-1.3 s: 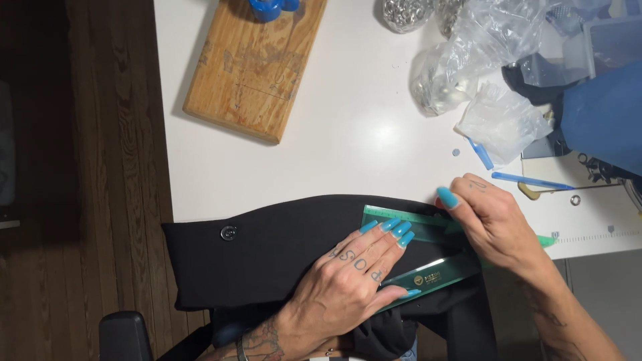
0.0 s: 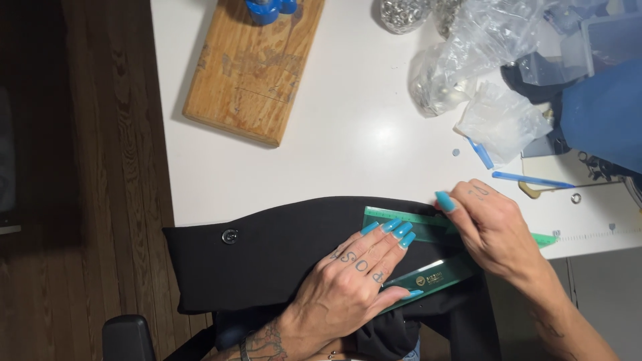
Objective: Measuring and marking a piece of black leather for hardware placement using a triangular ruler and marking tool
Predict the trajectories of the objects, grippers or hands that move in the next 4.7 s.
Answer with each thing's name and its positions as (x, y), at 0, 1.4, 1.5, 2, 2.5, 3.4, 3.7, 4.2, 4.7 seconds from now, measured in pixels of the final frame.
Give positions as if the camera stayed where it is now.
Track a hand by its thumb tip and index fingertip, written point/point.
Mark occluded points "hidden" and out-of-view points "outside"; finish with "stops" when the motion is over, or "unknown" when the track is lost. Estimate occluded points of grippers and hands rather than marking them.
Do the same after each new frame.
green transparent triangular ruler: (443, 252) (433, 255) (434, 255) (433, 255) (438, 257) (437, 252) (434, 251) (437, 252) (430, 257)
small red marking chalk: (436, 206) hidden hidden (405, 204) (413, 201) (428, 194) (411, 200) (454, 178) hidden
right hand: (444, 203)/(443, 213) (413, 208)/(419, 210) (409, 205)/(413, 207) (404, 212)/(420, 213) (426, 199)/(447, 214) (437, 192)/(455, 211) (418, 200)/(437, 211) (465, 177)/(457, 185) (402, 208)/(404, 207)

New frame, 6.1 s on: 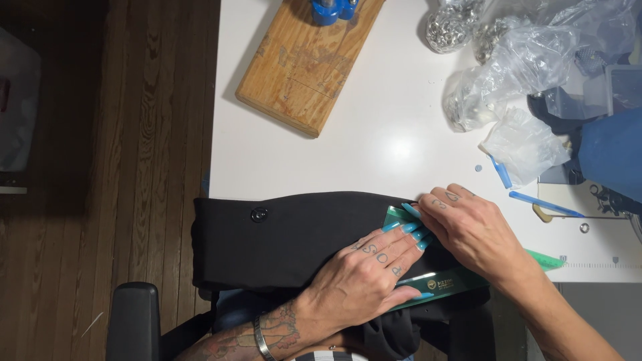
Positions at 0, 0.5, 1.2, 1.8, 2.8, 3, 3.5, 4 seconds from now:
green transparent triangular ruler: (451, 263) (462, 260) (450, 262) (462, 257) (417, 252) stops
small red marking chalk: hidden (486, 192) (475, 194) (466, 195) (500, 220) (502, 225) (500, 228) (496, 227)
left hand: (418, 292)/(419, 245) (417, 294)/(421, 249) (420, 291)/(418, 248) (422, 292)/(422, 251) (394, 284)/(383, 244) (389, 279)/(383, 240) stops
right hand: (416, 212)/(425, 210) (500, 190)/(492, 216) (414, 208)/(416, 211) (478, 192)/(468, 210) (513, 221)/(493, 226) (517, 226)/(494, 234) (515, 229)/(493, 238) (511, 229)/(491, 235)

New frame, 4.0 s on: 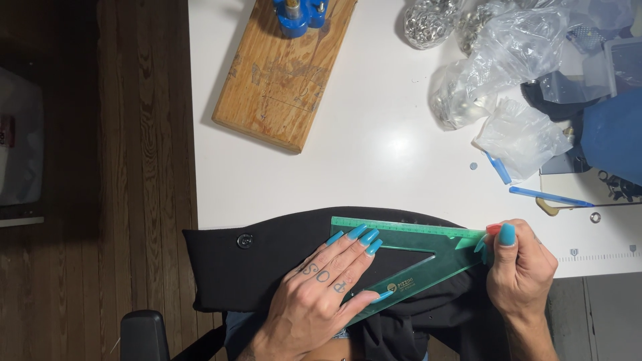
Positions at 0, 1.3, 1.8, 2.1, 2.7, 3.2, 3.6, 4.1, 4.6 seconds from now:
green transparent triangular ruler: (407, 261) (408, 263) (402, 266) (398, 266) (397, 269) (395, 270) (399, 270) (393, 267) (391, 268)
small red marking chalk: (493, 230) (485, 222) (392, 210) (388, 214) (409, 208) (429, 202) (447, 197) (371, 208) hidden
left hand: (380, 293)/(371, 256) (380, 296)/(370, 258) (371, 297)/(363, 261) (369, 299)/(360, 260) (367, 300)/(360, 262) (366, 300)/(358, 263) (368, 302)/(361, 263) (366, 300)/(357, 261) (364, 299)/(357, 260)
right hand: (507, 231)/(489, 237) (499, 226)/(485, 233) (393, 222)/(396, 221) (391, 223)/(395, 220) (389, 225)/(391, 222) (390, 219)/(398, 221) (456, 193)/(453, 216) (374, 220)/(380, 225) (375, 219)/(375, 219)

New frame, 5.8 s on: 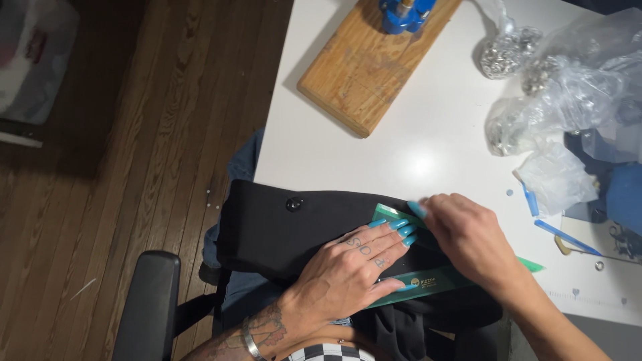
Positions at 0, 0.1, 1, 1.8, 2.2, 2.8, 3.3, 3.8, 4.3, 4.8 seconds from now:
small red marking chalk: hidden (434, 203) (402, 204) hidden hidden hidden hidden hidden hidden (558, 234)
right hand: (427, 214)/(422, 209) (442, 199)/(459, 225) (406, 211)/(408, 209) (412, 204)/(430, 219) (398, 206)/(389, 201) (400, 195)/(418, 212) (402, 203)/(393, 204) (395, 205)/(396, 205) (399, 206)/(391, 201) (579, 232)/(543, 252)

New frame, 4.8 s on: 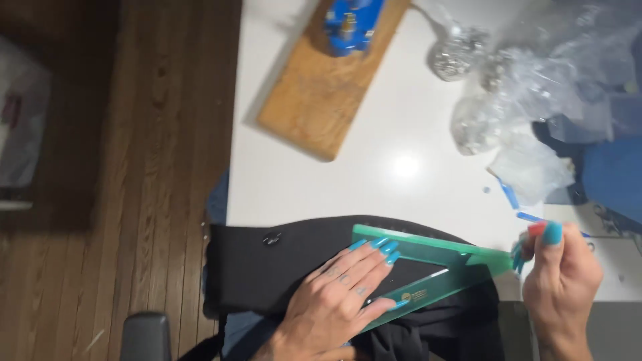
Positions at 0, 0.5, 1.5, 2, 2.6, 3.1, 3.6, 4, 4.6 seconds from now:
green transparent triangular ruler: (421, 271) (434, 271) (389, 275) (372, 265) (374, 263) (375, 261) (374, 262) stops
small red marking chalk: (537, 230) (564, 243) (520, 205) (497, 206) (498, 204) (502, 205) (497, 203) stops
left hand: (395, 300)/(388, 266) (405, 295)/(399, 272) (350, 274)/(357, 258) (331, 264)/(335, 252) (356, 294)/(338, 254) (363, 303)/(339, 253) (364, 302)/(339, 253) (360, 304)/(334, 259) (360, 302)/(334, 257)
right hand: (555, 226)/(526, 248) (581, 242)/(552, 255) (541, 202)/(508, 219) (513, 213)/(489, 227) (513, 205)/(491, 218) (518, 202)/(494, 219) (513, 201)/(492, 210) (511, 200)/(490, 209) (509, 204)/(487, 210)

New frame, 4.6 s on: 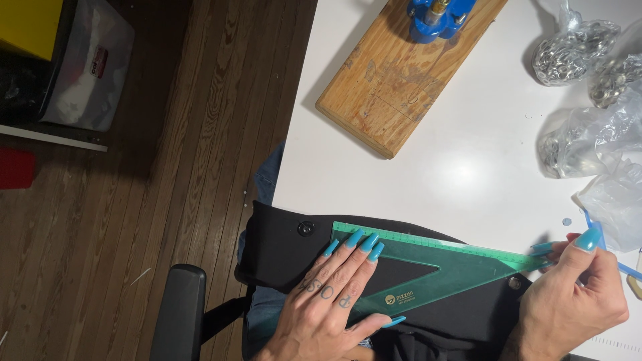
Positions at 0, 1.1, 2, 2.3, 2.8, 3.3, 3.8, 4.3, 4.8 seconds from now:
small red marking chalk: (573, 237) (567, 235) (565, 234) (599, 248) (440, 222) (456, 242) (446, 245) (445, 243) (405, 235)
right hand: (594, 243)/(561, 244) (593, 235)/(552, 249) (586, 235)/(547, 249) (622, 255)/(585, 254) (450, 226)/(448, 237) (467, 243)/(461, 257) (452, 247)/(457, 266) (451, 245)/(459, 268) (420, 236)/(439, 260)

